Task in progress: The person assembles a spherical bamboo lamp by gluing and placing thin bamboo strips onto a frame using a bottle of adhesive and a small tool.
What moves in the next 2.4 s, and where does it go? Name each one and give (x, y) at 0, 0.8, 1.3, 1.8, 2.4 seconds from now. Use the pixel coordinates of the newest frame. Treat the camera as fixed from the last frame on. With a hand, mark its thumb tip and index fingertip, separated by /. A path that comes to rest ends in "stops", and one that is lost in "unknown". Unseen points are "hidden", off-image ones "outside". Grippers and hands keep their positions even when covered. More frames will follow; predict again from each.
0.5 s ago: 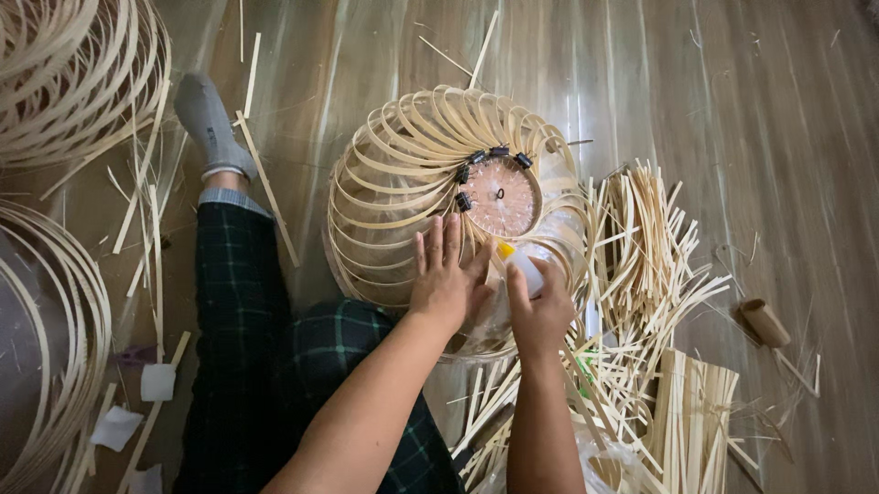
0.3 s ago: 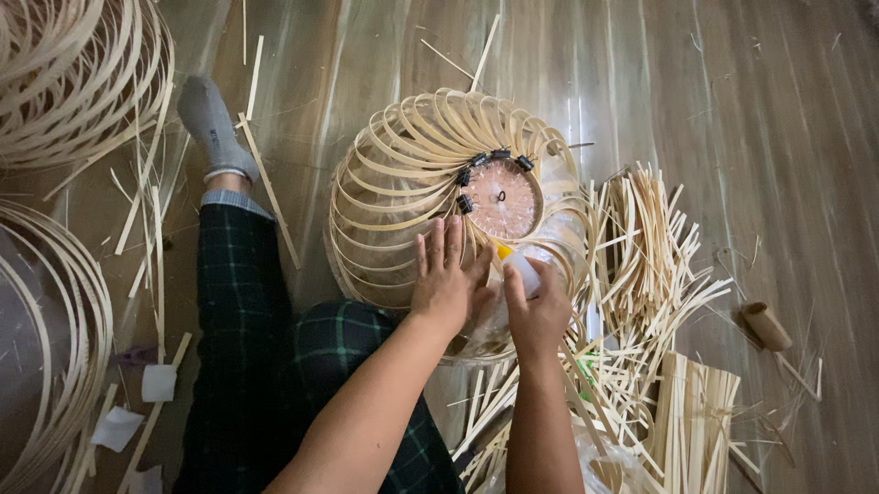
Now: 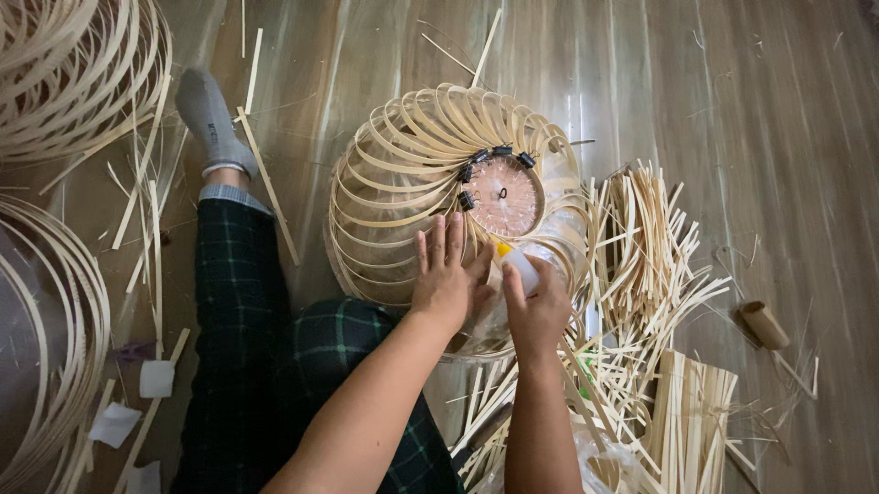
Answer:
white glue bottle with yellow cap: (519, 269) (532, 223) (507, 178) stops
left hand: (490, 285)/(491, 239) (493, 282)/(495, 234) (486, 288)/(500, 245) (492, 295)/(503, 247) (496, 304)/(504, 246)
right hand: (508, 265)/(527, 256) (523, 229)/(528, 220) (502, 187)/(521, 173) (531, 188)/(558, 169) (543, 172)/(549, 165)

